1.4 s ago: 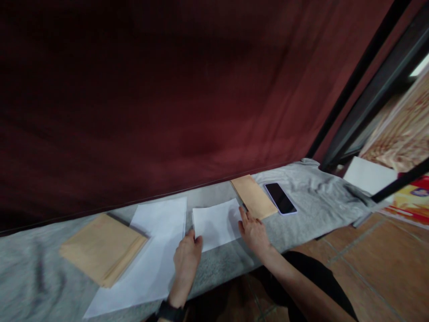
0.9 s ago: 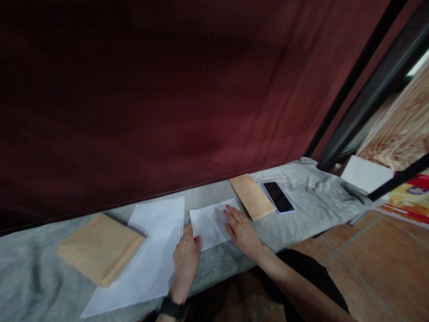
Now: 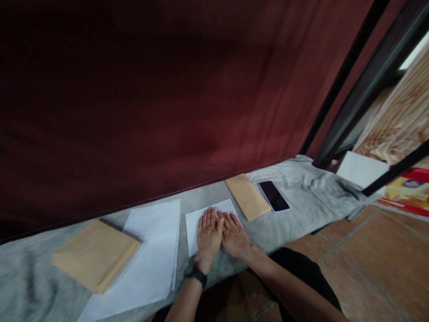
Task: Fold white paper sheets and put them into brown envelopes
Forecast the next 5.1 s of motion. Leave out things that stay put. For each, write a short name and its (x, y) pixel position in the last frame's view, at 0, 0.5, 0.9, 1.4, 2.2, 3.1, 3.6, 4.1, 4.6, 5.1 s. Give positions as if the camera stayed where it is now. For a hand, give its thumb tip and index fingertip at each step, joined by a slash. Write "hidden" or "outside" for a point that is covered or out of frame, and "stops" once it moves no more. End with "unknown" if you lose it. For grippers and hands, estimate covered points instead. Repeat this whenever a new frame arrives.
left hand: (220, 223)/(215, 211) (202, 228)/(193, 218) (200, 230)/(192, 218) (201, 231)/(193, 219) (216, 225)/(210, 212) (208, 231)/(201, 218) (206, 233)/(199, 219) (198, 235)/(190, 222) (215, 227)/(211, 213) (209, 227)/(207, 213)
right hand: (219, 232)/(214, 219) (224, 226)/(227, 212) (222, 225)/(222, 211) (212, 223)/(211, 211) (221, 218)/(221, 206) (226, 227)/(218, 212) (214, 238)/(211, 222) (224, 229)/(223, 213) (224, 222)/(222, 212) (212, 222)/(210, 211)

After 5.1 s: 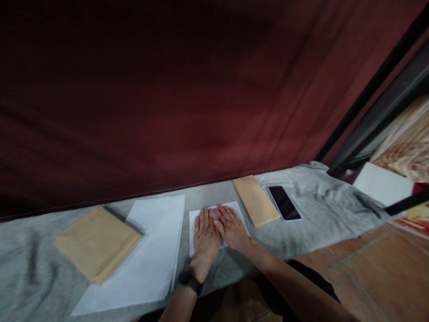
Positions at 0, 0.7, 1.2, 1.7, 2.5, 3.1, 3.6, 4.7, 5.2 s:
folded white paper sheet: (217, 226) (217, 227) (215, 227) (212, 212) (217, 222) stops
left hand: (212, 228)/(212, 212) (201, 232)/(194, 218) (198, 229)/(190, 215) (185, 214)/(188, 207) unknown
right hand: (216, 223)/(215, 211) (225, 223)/(229, 207) (219, 235)/(219, 217) (222, 224)/(212, 214) (227, 217)/(227, 202) (215, 241)/(213, 222) (225, 235)/(224, 217) (220, 209)/(220, 200) (224, 204)/(223, 195)

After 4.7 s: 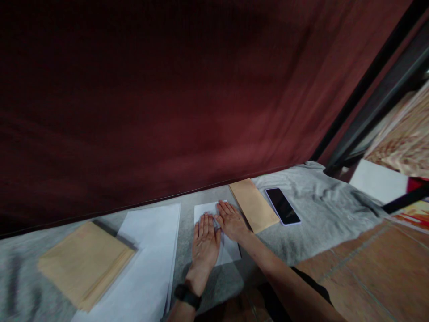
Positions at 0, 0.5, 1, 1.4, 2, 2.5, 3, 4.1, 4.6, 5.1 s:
left hand: (215, 231)/(211, 217) (209, 241)/(200, 226) (199, 241)/(197, 224) (212, 240)/(207, 223) (214, 254)/(213, 232) (216, 262)/(207, 240) (217, 264)/(199, 242) (226, 275)/(210, 250) (223, 271)/(203, 252) (227, 269)/(214, 244)
right hand: (217, 217)/(217, 206) (221, 210)/(220, 200) (232, 209)/(229, 211) (235, 221)/(232, 223) (209, 249)/(203, 232) (217, 255)/(211, 235) (225, 247)/(225, 226) (229, 259)/(225, 236) (232, 253)/(233, 231) (227, 253)/(223, 235)

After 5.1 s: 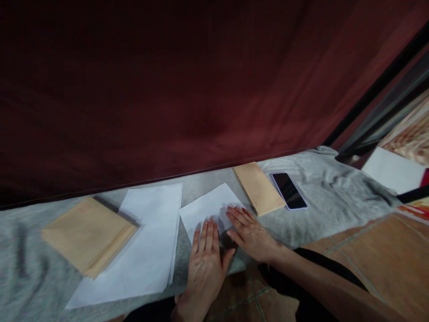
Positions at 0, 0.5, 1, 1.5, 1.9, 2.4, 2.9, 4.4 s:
left hand: (229, 248)/(217, 224) (222, 240)/(220, 219) (218, 237)/(211, 218) (216, 236)/(205, 219) (215, 235)/(202, 220) (219, 235)/(210, 218) (221, 233)/(217, 216) (215, 225)/(213, 209)
right hand: (229, 233)/(225, 215) (223, 235)/(217, 217) (228, 225)/(225, 209) (231, 223)/(231, 206) (232, 223)/(236, 205) (227, 224)/(226, 207) (220, 225)/(216, 211) (216, 217)/(213, 204)

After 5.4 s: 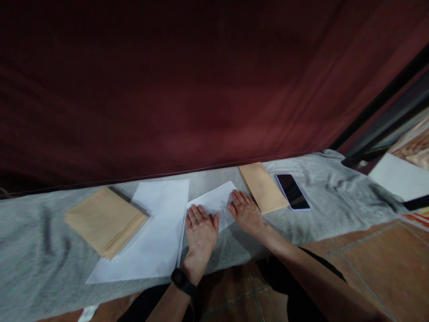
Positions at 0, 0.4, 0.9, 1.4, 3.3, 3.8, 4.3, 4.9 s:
folded white paper sheet: (218, 209) (218, 210) (218, 209) (217, 209) (245, 179) (216, 192) (215, 206) (216, 211)
left hand: (214, 215)/(200, 206) (215, 215)/(203, 203) (215, 217)/(215, 200) (212, 213)/(203, 202) (226, 213)/(214, 193) (232, 210)/(215, 193) (223, 217)/(223, 213) (241, 236)/(248, 245)
right hand: (229, 206)/(231, 194) (226, 206)/(228, 194) (215, 207)/(213, 198) (222, 202)/(222, 192) (252, 177)/(245, 179) (236, 183)/(218, 192) (223, 209)/(215, 207) (226, 215)/(220, 209)

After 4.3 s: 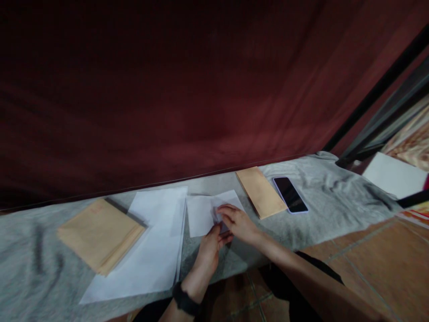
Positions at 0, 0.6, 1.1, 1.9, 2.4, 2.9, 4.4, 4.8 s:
left hand: (222, 224)/(222, 220) (240, 244)/(248, 252) (217, 240)/(221, 227) (218, 234)/(217, 215) (216, 236)/(209, 217) (213, 230)/(208, 213) (210, 217)/(203, 205) (216, 224)/(208, 210)
right hand: (222, 216)/(213, 214) (225, 221)/(218, 216) (233, 213)/(227, 207) (220, 230)/(215, 216) (225, 232)/(226, 212) (226, 220)/(226, 206) (229, 216)/(231, 199) (227, 218)/(228, 203)

